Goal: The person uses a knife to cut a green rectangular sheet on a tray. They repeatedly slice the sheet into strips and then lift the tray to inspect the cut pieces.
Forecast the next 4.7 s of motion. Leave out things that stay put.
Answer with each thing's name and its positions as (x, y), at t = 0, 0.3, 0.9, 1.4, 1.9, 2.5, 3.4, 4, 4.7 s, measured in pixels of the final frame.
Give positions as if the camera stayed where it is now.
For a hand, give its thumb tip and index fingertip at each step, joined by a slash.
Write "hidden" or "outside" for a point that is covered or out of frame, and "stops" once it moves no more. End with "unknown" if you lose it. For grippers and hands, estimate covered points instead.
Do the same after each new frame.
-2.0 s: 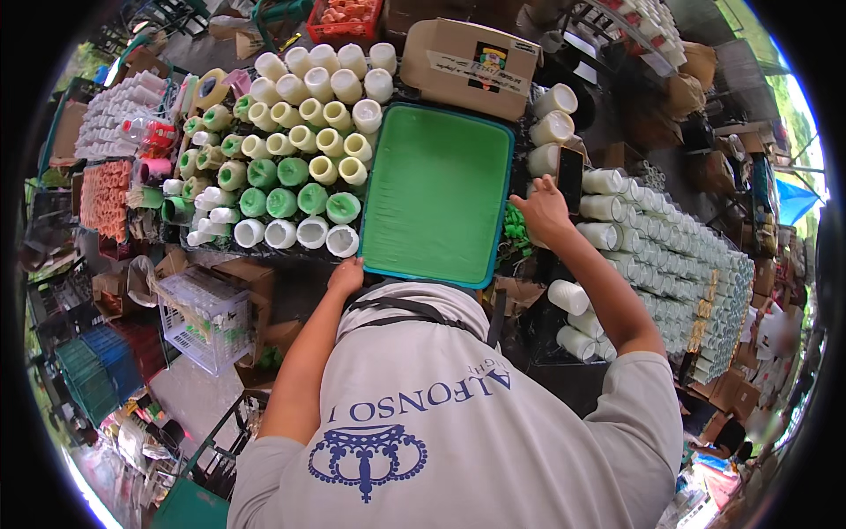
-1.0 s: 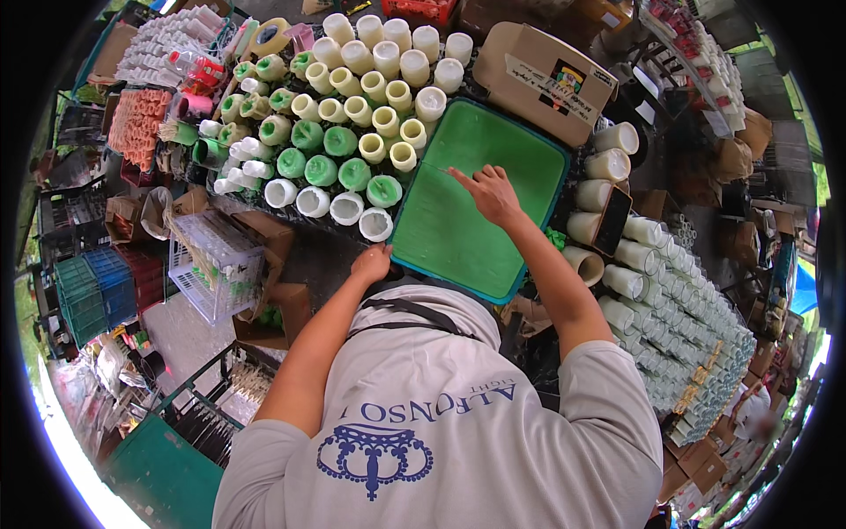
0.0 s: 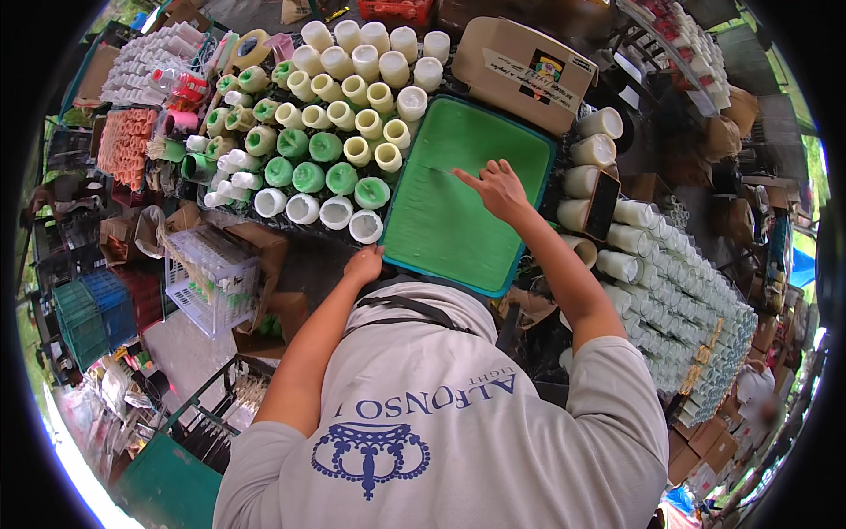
utility knife: (461, 176) (478, 182) (510, 195) (529, 204) (546, 211) (483, 168) (443, 164) (443, 162) (467, 170)
right hand: (487, 184)/(457, 170) (504, 192)/(474, 176) (536, 209)/(506, 189) (553, 216)/(528, 199) (561, 218)/(546, 208) (514, 184)/(484, 163) (469, 177)/(438, 158) (468, 172)/(439, 157) (492, 181)/(464, 165)

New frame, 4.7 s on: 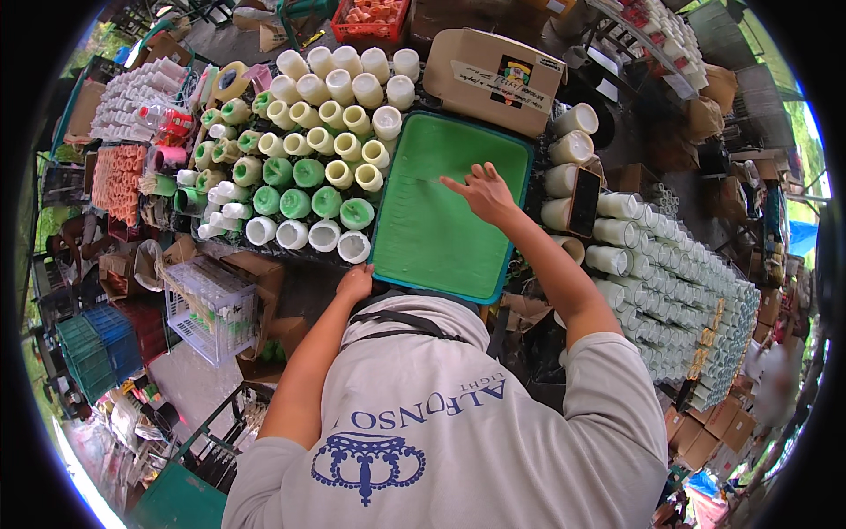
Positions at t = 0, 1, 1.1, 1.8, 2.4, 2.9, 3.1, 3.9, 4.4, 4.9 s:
utility knife: (448, 183) (517, 203) (519, 203) (529, 204) (432, 172) (428, 173) (426, 174) (450, 178) (479, 188) (495, 193)
right hand: (474, 190)/(444, 178) (536, 212)/(513, 199) (538, 212)/(517, 200) (538, 209)/(536, 206) (458, 184)/(428, 168) (455, 184)/(424, 169) (455, 184)/(423, 169) (475, 187)/(446, 174) (504, 200)/(478, 184) (519, 204)/(494, 188)

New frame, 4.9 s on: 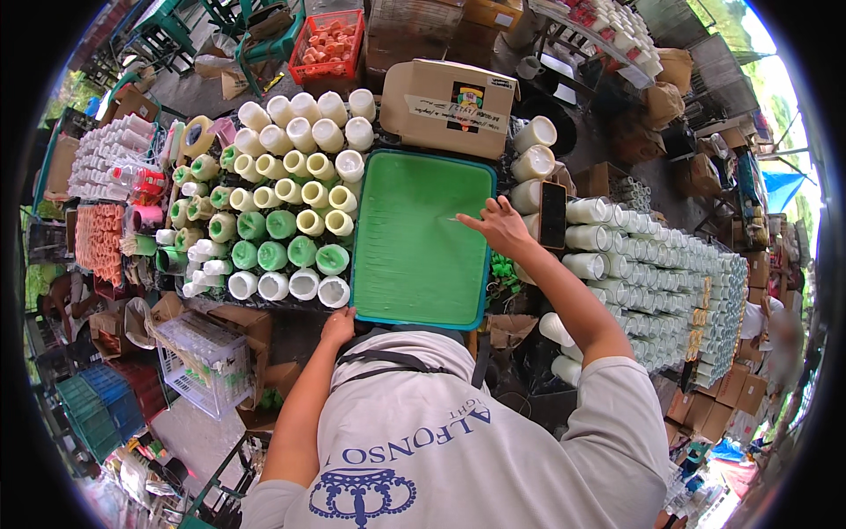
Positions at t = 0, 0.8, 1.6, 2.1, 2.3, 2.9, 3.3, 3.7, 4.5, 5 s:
utility knife: (464, 220) (495, 221) (501, 214) (484, 280) (486, 275) (480, 280) (483, 290) (484, 298) (490, 309) (486, 287)
left hand: (352, 308)/(349, 309) (352, 307)/(350, 312) (417, 272)/(408, 252) (425, 247)/(414, 213) (408, 223)/(388, 194) (415, 209)/(399, 181) (436, 204)/(425, 176) (453, 205)/(447, 175) (471, 239)/(478, 212) (419, 302)/(429, 274)
right hand: (490, 227)/(463, 215) (512, 226)/(493, 220) (510, 233)/(511, 212) (485, 298)/(489, 286) (489, 294)/(493, 282) (483, 300)/(487, 288) (485, 308)/(489, 296) (486, 316)/(491, 305) (489, 322)/(493, 311) (486, 305)/(487, 294)

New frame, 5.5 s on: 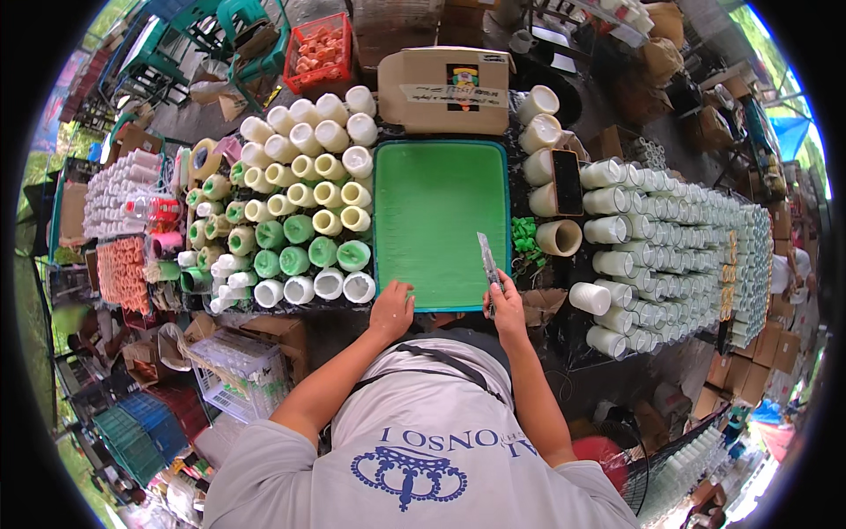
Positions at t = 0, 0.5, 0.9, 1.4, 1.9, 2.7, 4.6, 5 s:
utility knife: (490, 264) (468, 287) (476, 290) (448, 278) (405, 223) (405, 226) (405, 240) (408, 263)
left hand: (415, 299)/(410, 286) (385, 299)/(388, 305) (397, 302)/(399, 314) (403, 314)/(398, 301) (399, 312)/(404, 294) (394, 310)/(404, 294) (393, 313)/(403, 295) (393, 315)/(400, 299)
right hand: (493, 281)/(489, 269) (467, 304)/(471, 287) (475, 309)/(480, 292) (450, 298)/(458, 273) (414, 255)/(412, 223) (409, 256)/(409, 225) (405, 277)/(410, 240) (406, 300)/(413, 264)

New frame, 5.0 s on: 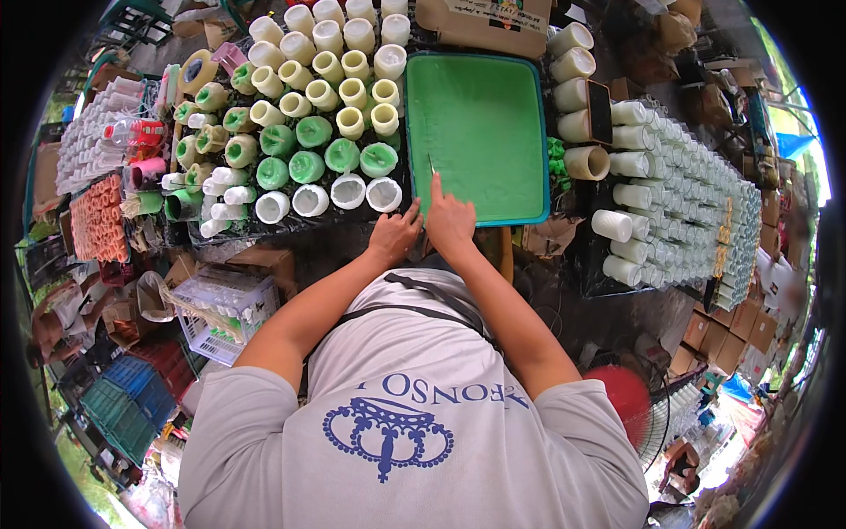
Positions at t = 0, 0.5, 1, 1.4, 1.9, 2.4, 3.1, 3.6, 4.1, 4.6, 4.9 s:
utility knife: (434, 173) (439, 205) (441, 228) (443, 232) (447, 234) (444, 127) (438, 130) (438, 133) (439, 153) (442, 173) (443, 184)
right hand: (429, 213)/(439, 175) (441, 241)/(443, 206) (449, 263)/(446, 229) (451, 256)/(449, 233) (457, 258)/(453, 237) (448, 157)/(451, 130) (442, 161)/(443, 131) (444, 164)/(443, 132) (443, 186)/(444, 154) (445, 206)/(447, 173) (445, 219)/(447, 186)

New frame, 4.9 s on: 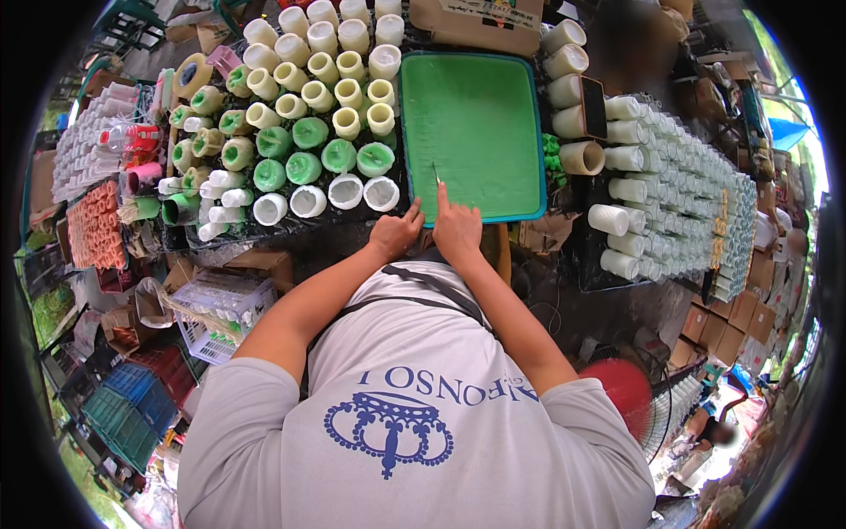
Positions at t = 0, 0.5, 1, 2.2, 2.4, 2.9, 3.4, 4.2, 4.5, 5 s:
utility knife: (440, 183) (442, 202) (444, 219) (460, 218) (456, 162) (450, 130) (448, 131) (449, 148) (452, 167) (455, 197)
right hand: (443, 217)/(444, 184) (444, 235)/(447, 204) (447, 251)/(449, 220) (471, 239)/(469, 214) (462, 190)/(464, 163) (451, 159)/(455, 132) (453, 162)/(454, 133) (456, 180)/(454, 148) (458, 201)/(457, 169) (459, 230)/(460, 197)

